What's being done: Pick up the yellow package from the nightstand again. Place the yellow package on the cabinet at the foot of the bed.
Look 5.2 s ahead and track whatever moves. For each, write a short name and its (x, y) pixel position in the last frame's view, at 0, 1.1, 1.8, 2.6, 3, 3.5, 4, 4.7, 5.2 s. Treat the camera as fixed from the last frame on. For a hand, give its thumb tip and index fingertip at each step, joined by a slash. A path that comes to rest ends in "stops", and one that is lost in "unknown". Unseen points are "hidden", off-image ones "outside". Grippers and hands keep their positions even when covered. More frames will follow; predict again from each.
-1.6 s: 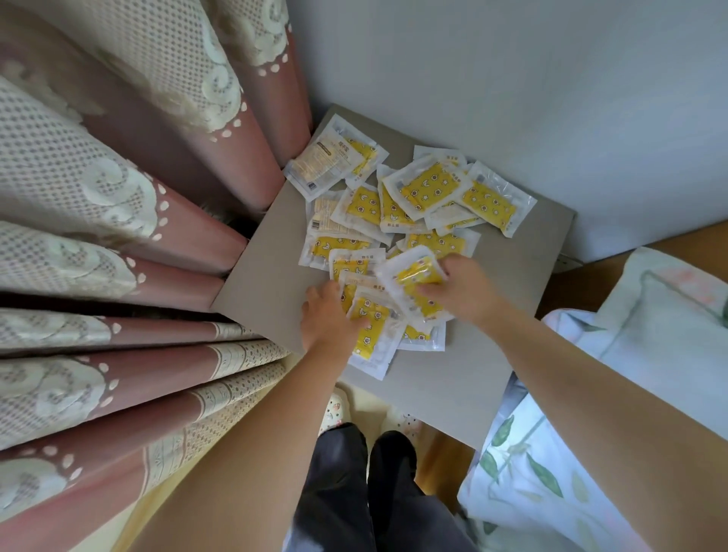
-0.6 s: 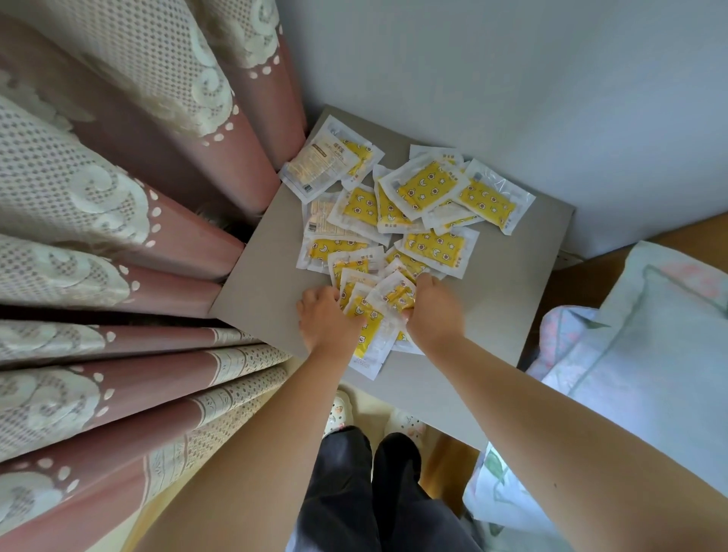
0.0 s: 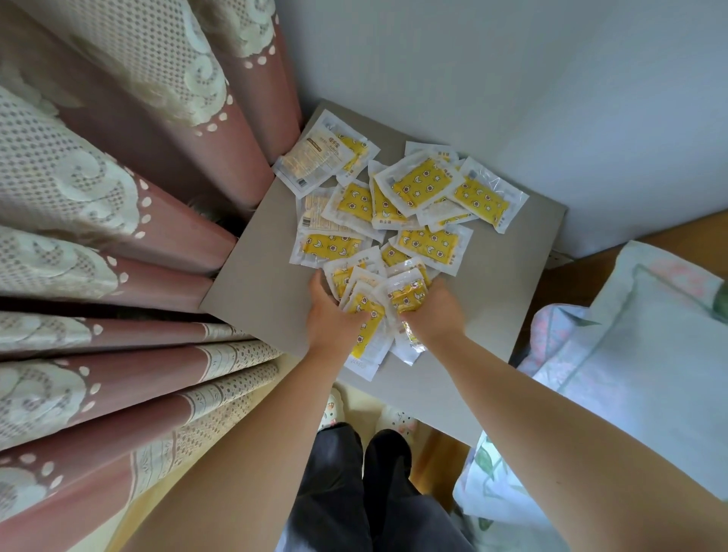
bunch of yellow packets: (363, 315) (371, 308) (171, 529) outside hidden hidden hidden hidden hidden
bunch of yellow packets: (407, 302) (506, 294) outside outside hidden hidden hidden hidden hidden
left hand: (369, 310)/(337, 275) (376, 298)/(367, 276) (186, 536)/(201, 470) outside unknown
right hand: (404, 302)/(420, 295) (492, 301)/(490, 274) outside/(398, 460) outside unknown

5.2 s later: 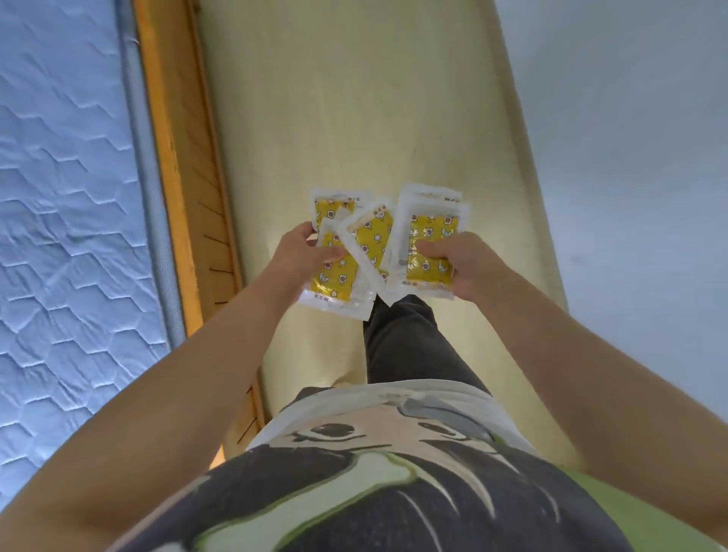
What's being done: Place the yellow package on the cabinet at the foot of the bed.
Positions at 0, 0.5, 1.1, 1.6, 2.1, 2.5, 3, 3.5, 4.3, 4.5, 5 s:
bunch of yellow packets: (337, 262) (264, 0) outside outside outside outside outside outside outside outside outside
bunch of yellow packets: (419, 244) outside outside outside outside outside outside outside outside outside outside
left hand: (346, 257)/(338, 232) outside outside outside outside outside outside outside outside outside outside
right hand: (412, 249)/(412, 239) outside outside outside outside outside outside outside outside outside outside

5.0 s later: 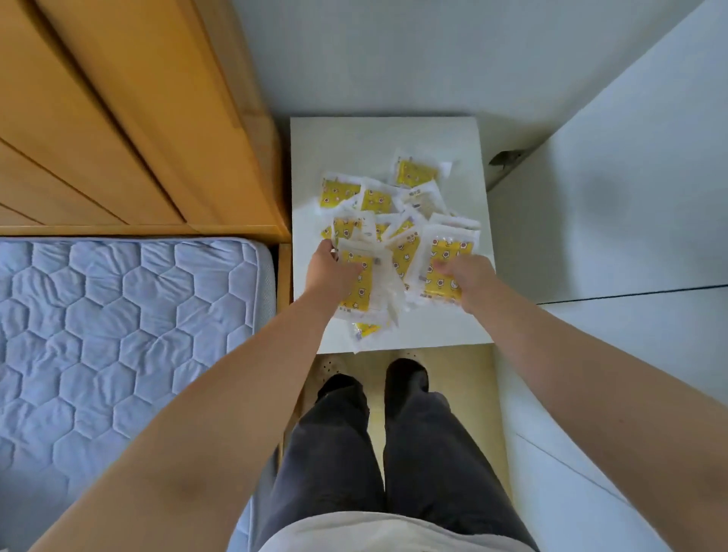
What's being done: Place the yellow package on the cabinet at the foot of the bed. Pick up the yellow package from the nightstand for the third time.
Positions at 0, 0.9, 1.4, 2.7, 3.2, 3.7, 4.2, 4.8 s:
bunch of yellow packets: (357, 269) (382, 223) (388, 220) hidden hidden hidden hidden hidden
bunch of yellow packets: (438, 265) (428, 198) (434, 196) hidden hidden hidden hidden hidden
left hand: (361, 261)/(349, 244) (392, 215)/(362, 186) (398, 216)/(374, 185) unknown
right hand: (430, 265)/(440, 263) (421, 204)/(448, 170) (433, 198)/(456, 170) unknown

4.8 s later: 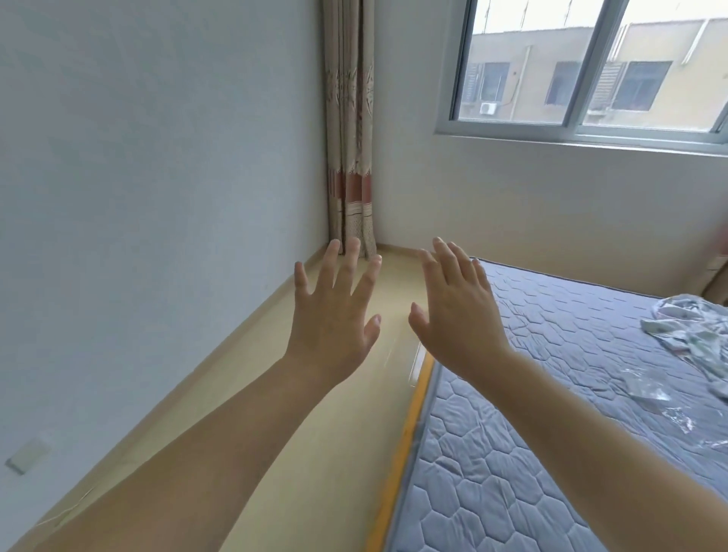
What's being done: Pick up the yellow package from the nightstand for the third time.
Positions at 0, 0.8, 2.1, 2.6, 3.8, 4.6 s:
left hand: (377, 316)/(370, 256) (275, 202)/(277, 169) (421, 129)/(425, 113) (478, 124)/(484, 109) (665, 146)/(681, 137) outside
right hand: (416, 306)/(425, 255) (294, 201)/(305, 172) (428, 130)/(436, 117) (482, 127)/(491, 115) (669, 141)/(687, 145) outside

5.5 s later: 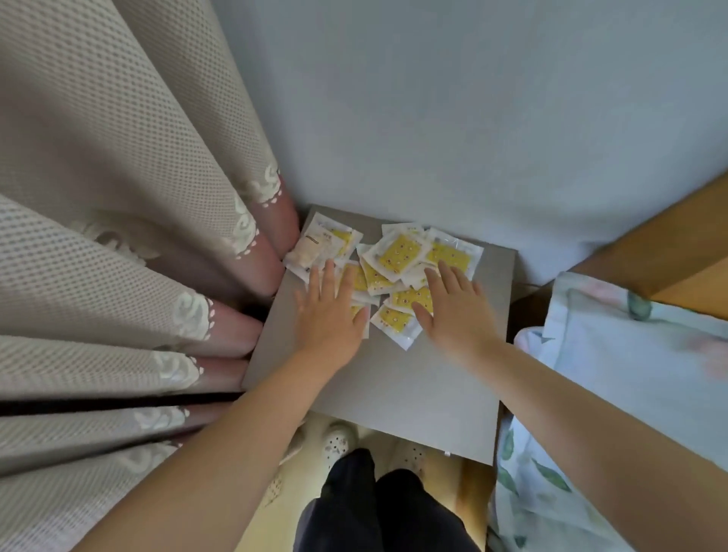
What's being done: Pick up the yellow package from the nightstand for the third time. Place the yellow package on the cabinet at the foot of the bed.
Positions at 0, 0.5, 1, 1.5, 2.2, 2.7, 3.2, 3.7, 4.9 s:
bunch of yellow packets, printed label on top: (354, 310) (340, 311) (352, 328) (354, 333) (359, 351) (372, 345) (384, 370) outside hidden
small bunch of yellow packets: (405, 310) (402, 309) (405, 313) (404, 331) (406, 344) (436, 346) (457, 368) outside hidden
left hand: (364, 302)/(348, 260) (331, 302)/(309, 284) (352, 349)/(342, 320) (351, 330)/(328, 311) (357, 359)/(345, 343) (371, 356)/(371, 345) (391, 398)/(383, 365) outside unknown
right hand: (414, 298)/(427, 263) (396, 322)/(418, 289) (390, 334)/(418, 300) (398, 328)/(416, 320) (396, 348)/(408, 334) (430, 349)/(430, 340) (455, 370)/(448, 354) outside unknown

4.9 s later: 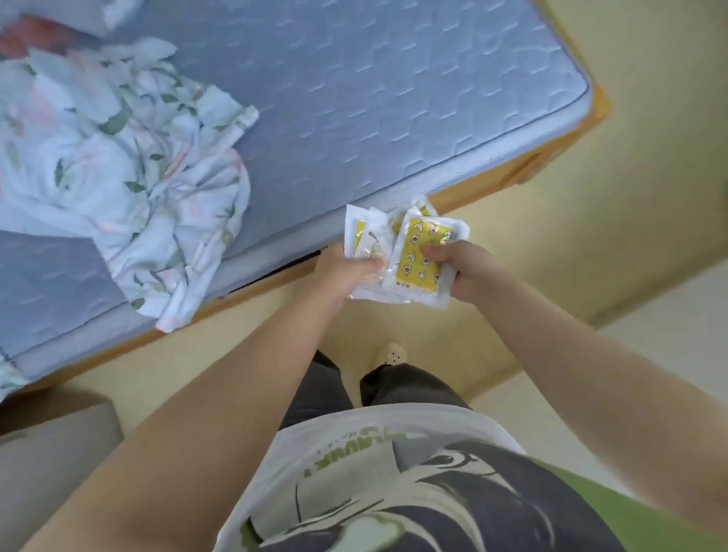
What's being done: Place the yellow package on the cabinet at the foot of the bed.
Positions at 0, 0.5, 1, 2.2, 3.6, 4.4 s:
bunch of yellow packets, printed label on top: (369, 253) (584, 149) outside outside outside outside
small bunch of yellow packets: (422, 255) (635, 187) outside outside outside outside
left hand: (385, 261)/(380, 252) (584, 157)/(585, 147) outside outside outside outside
right hand: (418, 257)/(413, 249) (630, 187)/(635, 181) outside outside outside outside

